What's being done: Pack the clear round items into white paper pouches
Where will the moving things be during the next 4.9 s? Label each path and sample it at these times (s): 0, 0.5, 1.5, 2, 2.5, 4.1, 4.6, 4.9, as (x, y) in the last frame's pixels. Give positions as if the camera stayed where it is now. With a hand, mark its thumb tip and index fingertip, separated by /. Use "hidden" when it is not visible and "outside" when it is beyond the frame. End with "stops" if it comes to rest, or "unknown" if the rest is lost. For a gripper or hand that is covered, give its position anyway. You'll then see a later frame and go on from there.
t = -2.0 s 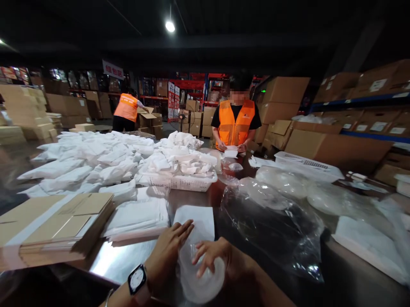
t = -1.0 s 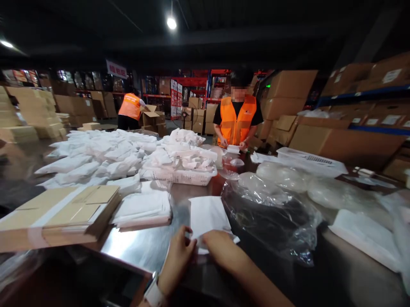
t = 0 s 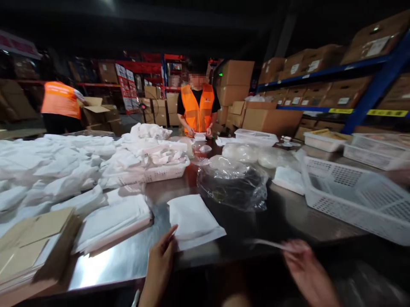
white paper pouch: (193, 220) (196, 230) (194, 230) (189, 231) (192, 235) (185, 245) hidden hidden
left hand: (177, 238)/(176, 228) (166, 241)/(184, 223) (178, 248)/(193, 242) (169, 235)/(170, 250) (169, 241)/(171, 251) (166, 251)/(173, 235) (125, 217)/(126, 220) (119, 215)/(120, 221)

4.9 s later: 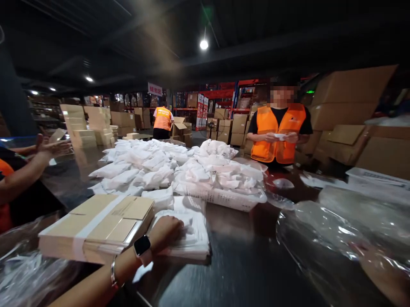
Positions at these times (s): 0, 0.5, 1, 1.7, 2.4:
white paper pouch: (184, 230) (183, 229) (173, 210) (179, 175) (231, 263)
left hand: (178, 227)/(177, 233) (176, 222)/(175, 230) (167, 205)/(168, 203) (167, 182)/(169, 178) (239, 295)/(247, 301)

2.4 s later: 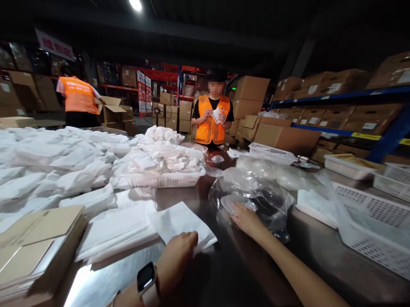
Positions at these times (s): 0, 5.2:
white paper pouch: (183, 227) (210, 264)
left hand: (189, 245)/(195, 246) (173, 268)/(203, 255)
right hand: (233, 213)/(231, 200) (304, 303)/(286, 290)

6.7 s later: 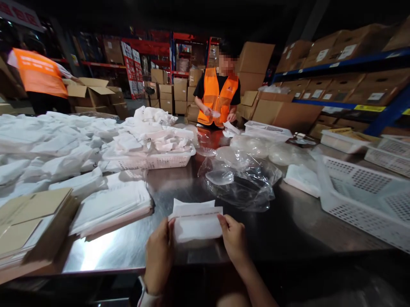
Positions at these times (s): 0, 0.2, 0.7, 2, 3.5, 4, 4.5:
white paper pouch: (196, 222) (195, 227) (195, 227) (200, 210) hidden hidden hidden
white paper pouch: hidden hidden hidden (111, 204) (121, 198) (122, 198) (163, 204)
clear round pad: (220, 177) (220, 177) (220, 177) (220, 177) (220, 177) (219, 176) (199, 213)
left hand: (172, 220)/(175, 228) (168, 225)/(172, 232) (169, 222)/(169, 226) (193, 213)/(201, 203) (112, 198)/(119, 195) (108, 201)/(112, 203) (162, 208)/(169, 203)
right hand: (219, 215)/(221, 232) (218, 218)/(219, 232) (217, 219)/(219, 232) (207, 208)/(210, 195) (228, 165)/(228, 166) (220, 179)/(216, 179) (203, 224)/(199, 229)

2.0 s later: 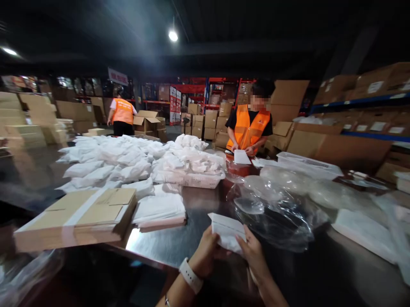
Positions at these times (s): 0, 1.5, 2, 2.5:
white paper pouch: (159, 207) (163, 205) (163, 205) (194, 217)
clear round pad: (249, 205) (249, 205) (246, 203) (230, 227)
left hand: (221, 232)/(228, 225) (157, 203)/(160, 203) (154, 205)/(155, 208) (193, 222)/(199, 219)
right hand: (234, 230)/(236, 221) (256, 194)/(256, 195) (247, 207)/(243, 207) (231, 242)/(226, 249)

